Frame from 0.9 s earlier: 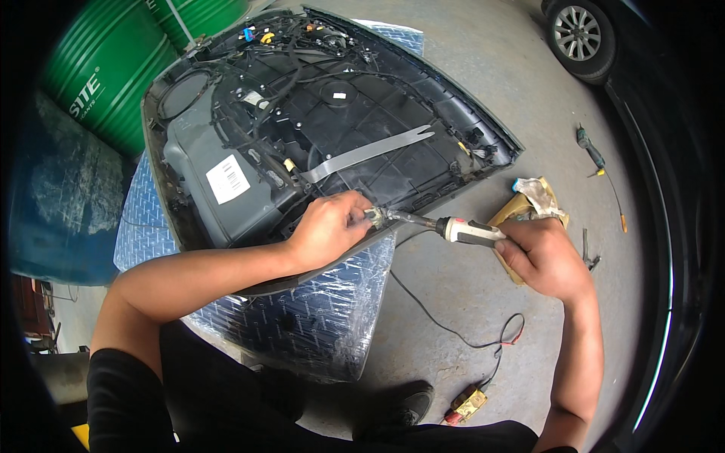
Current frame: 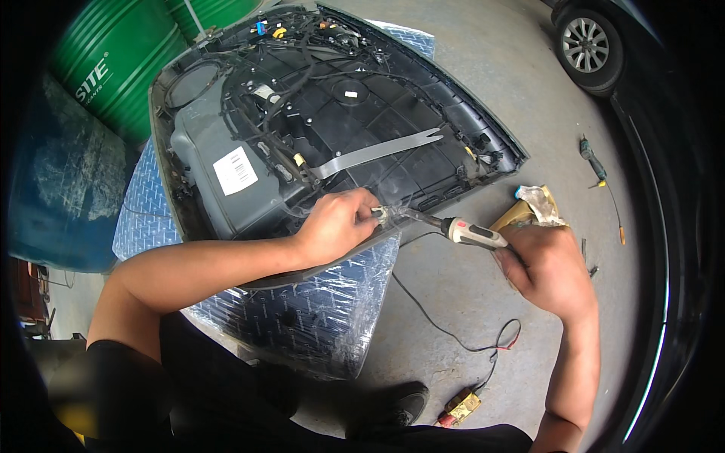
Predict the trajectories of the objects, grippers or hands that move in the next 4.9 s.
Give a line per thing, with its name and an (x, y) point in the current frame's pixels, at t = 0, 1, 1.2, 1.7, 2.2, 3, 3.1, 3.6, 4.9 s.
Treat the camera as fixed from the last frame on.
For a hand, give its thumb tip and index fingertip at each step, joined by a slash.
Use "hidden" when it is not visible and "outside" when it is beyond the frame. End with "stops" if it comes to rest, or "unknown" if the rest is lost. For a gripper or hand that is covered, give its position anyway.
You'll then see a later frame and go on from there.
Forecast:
white and black soldering iron: (467, 232) (460, 234) (460, 234) (460, 232) (463, 233) (463, 231) (465, 232) (465, 230) (504, 138)
left hand: (373, 224)/(371, 210) (372, 224)/(370, 211) (371, 224)/(371, 209) (370, 223)/(370, 209) (370, 224)/(369, 208) (371, 224)/(369, 210) (370, 224)/(369, 209) (368, 223)/(369, 208) (360, 216)/(357, 211)
right hand: (501, 257)/(508, 247) (497, 257)/(504, 248) (501, 257)/(504, 246) (498, 253)/(505, 244) (502, 255)/(506, 240) (500, 252)/(508, 244) (499, 250)/(507, 244) (501, 247)/(512, 248) (539, 187)/(527, 157)

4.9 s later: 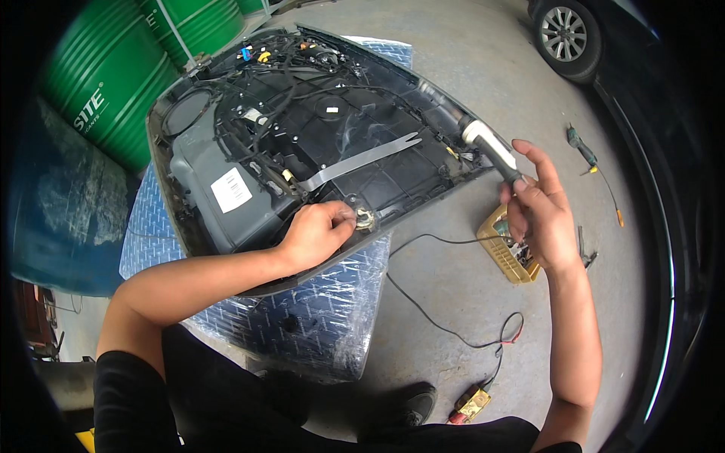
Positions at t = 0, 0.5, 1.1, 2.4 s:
white and black soldering iron: (480, 137) (496, 144) (459, 179) (446, 191)
left hand: (354, 222)/(351, 217) (362, 222)/(357, 227) (365, 223)/(360, 230) (369, 223)/(366, 230)
right hand: (519, 183)/(507, 153) (500, 185)/(504, 162) (497, 188)/(490, 169) (486, 196)/(469, 180)

